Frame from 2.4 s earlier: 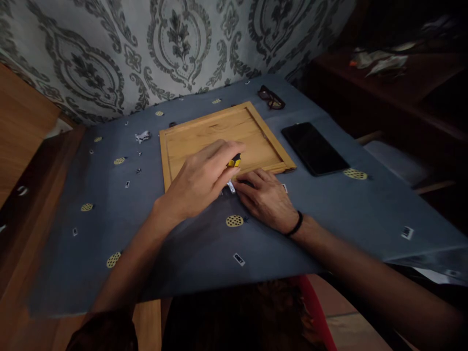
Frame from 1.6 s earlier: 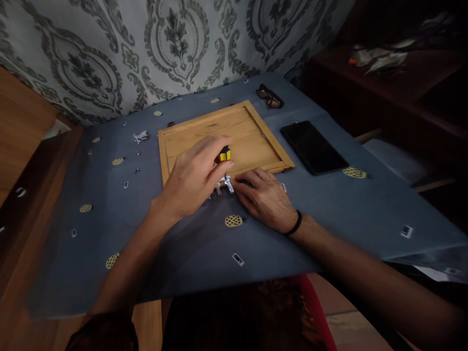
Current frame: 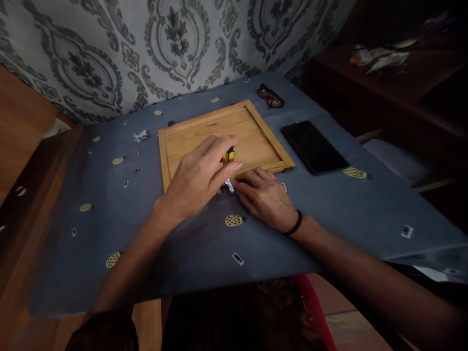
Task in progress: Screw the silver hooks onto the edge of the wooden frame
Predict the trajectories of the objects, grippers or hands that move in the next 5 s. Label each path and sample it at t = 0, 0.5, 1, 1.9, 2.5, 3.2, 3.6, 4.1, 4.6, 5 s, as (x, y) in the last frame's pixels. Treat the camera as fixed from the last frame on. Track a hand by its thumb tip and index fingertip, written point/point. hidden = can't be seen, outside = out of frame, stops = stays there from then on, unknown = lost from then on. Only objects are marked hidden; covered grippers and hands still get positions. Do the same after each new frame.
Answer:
yellow and black screwdriver: (230, 158) (222, 156) (231, 162) (221, 155) (222, 156) (228, 156) (227, 160) (216, 150) (221, 155) (221, 156)
left hand: (234, 161)/(241, 146) (225, 156)/(235, 141) (231, 163)/(244, 153) (226, 154)/(228, 144) (227, 156)/(229, 145) (231, 158)/(239, 148) (228, 159)/(243, 150) (220, 149)/(231, 135) (225, 155)/(232, 143) (225, 155)/(231, 144)

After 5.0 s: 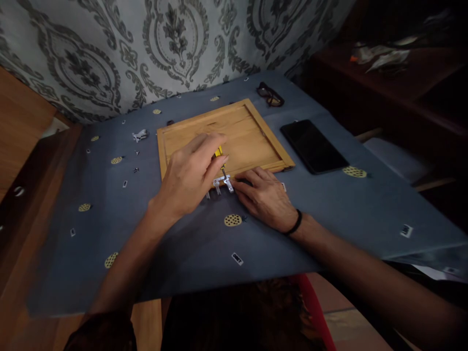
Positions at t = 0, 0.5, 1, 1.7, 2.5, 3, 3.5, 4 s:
left hand: (223, 155)/(230, 144) (225, 158)/(231, 146) (232, 159)/(234, 148) (226, 156)/(228, 149) (229, 160)/(237, 157) (218, 151)/(228, 142) (222, 155)/(230, 146) (227, 159)/(234, 152)

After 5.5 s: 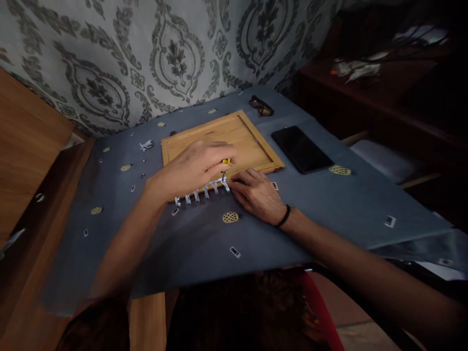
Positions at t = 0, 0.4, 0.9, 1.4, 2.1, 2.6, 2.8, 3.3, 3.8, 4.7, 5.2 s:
yellow and black screwdriver: (225, 163) (213, 165) (195, 171) (194, 178) (184, 180) (184, 180) (184, 180) (184, 180) (184, 180) (181, 178) (202, 129)
left hand: (228, 161)/(231, 170) (213, 163)/(221, 158) (188, 169)/(186, 166) (188, 178)/(187, 178) (228, 193)/(219, 183) (229, 192)/(220, 183) stops
right hand: (232, 190)/(225, 186) (232, 189)/(225, 186) (231, 189)/(225, 186) (232, 189)/(225, 186) (232, 189)/(226, 186) (231, 189)/(225, 186) (232, 189)/(226, 186) (232, 190)/(224, 185) (232, 190)/(224, 185) (183, 179)/(181, 175) (202, 112)/(208, 106)

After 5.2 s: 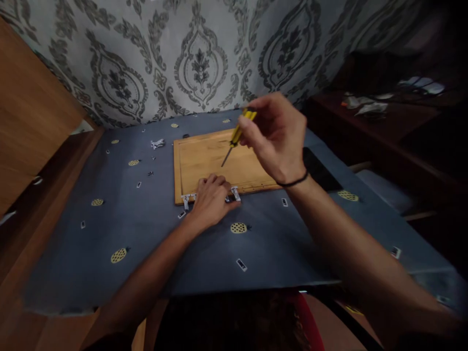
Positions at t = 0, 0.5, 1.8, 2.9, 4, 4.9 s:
yellow and black screwdriver: (237, 136) (251, 162) (243, 167) (239, 170) (249, 168) (246, 170)
right hand: (237, 119)/(242, 114) (254, 156)/(252, 147) (240, 162)/(236, 156) (231, 162)/(240, 169) (248, 165)/(245, 160) (239, 171)/(243, 169)

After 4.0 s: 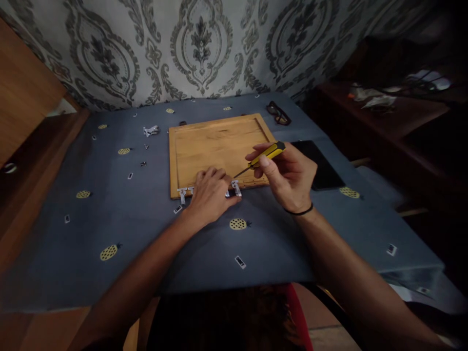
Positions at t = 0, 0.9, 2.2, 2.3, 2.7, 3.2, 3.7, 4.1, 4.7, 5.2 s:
right hand: (255, 157)/(251, 151) (244, 164)/(248, 162) (237, 166)/(256, 170) (248, 160)/(260, 165) (253, 159)/(258, 164) (249, 162)/(252, 165) (251, 163)/(241, 155) (245, 164)/(243, 165) (236, 168)/(255, 173) (259, 157)/(261, 162)

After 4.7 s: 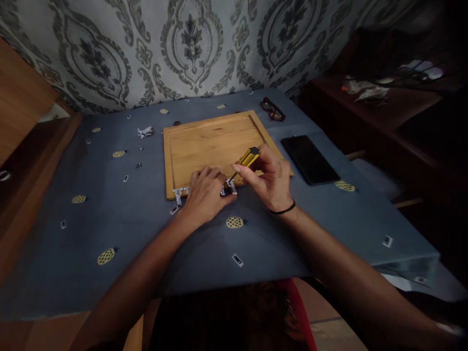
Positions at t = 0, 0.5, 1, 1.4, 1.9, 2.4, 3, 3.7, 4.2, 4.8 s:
yellow and black screwdriver: (245, 163) (257, 159) (253, 161) (250, 160) (249, 160) (250, 162) (254, 159) (249, 161) stops
right hand: (228, 166)/(247, 170) (250, 154)/(253, 160) (245, 157)/(249, 164) (241, 162)/(241, 159) (234, 165)/(240, 165) (239, 161)/(240, 165) (244, 159)/(243, 163) (237, 164)/(239, 166) (236, 165)/(240, 165) (234, 164)/(242, 169)

